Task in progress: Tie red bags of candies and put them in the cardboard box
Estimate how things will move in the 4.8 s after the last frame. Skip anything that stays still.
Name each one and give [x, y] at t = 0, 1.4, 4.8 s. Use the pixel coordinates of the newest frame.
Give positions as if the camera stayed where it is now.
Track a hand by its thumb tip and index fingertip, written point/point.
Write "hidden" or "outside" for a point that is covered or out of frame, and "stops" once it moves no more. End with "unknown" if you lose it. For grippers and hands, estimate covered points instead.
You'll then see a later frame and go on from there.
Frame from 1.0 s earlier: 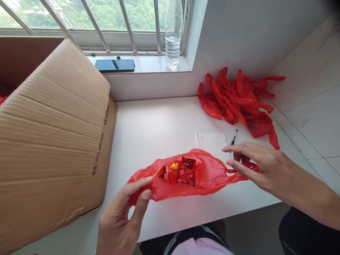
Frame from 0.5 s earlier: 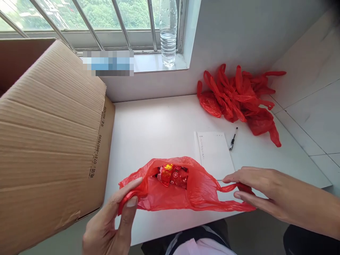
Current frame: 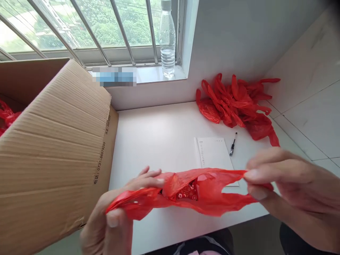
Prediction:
red plastic bag of candies: [186, 191] [176, 191] [11, 201]
left hand: [118, 209]/[142, 197] [170, 189]/[172, 193] [32, 191]/[32, 186]

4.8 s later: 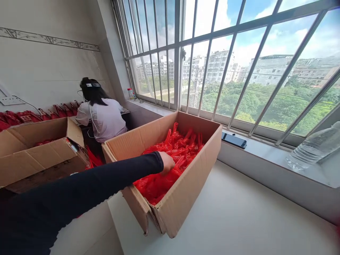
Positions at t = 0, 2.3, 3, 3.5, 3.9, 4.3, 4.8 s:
red plastic bag of candies: [171, 167] [175, 161] hidden hidden hidden hidden hidden
left hand: [179, 171]/[177, 167] [182, 156]/[180, 155] unknown

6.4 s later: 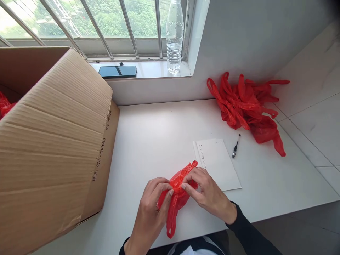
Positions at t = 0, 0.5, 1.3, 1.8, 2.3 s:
red plastic bag of candies: [177, 191] [174, 193] [184, 187] [178, 187] [172, 185]
left hand: [171, 193]/[174, 194] [159, 191]/[159, 190] unknown
right hand: [184, 185]/[187, 190] [191, 181]/[192, 186] [184, 187]/[187, 189] [188, 180]/[188, 178] [196, 174]/[196, 176]

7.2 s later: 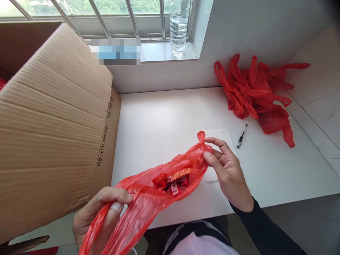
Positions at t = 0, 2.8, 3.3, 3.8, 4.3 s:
red plastic bag of candies: [165, 188] hidden hidden [150, 211] [148, 207]

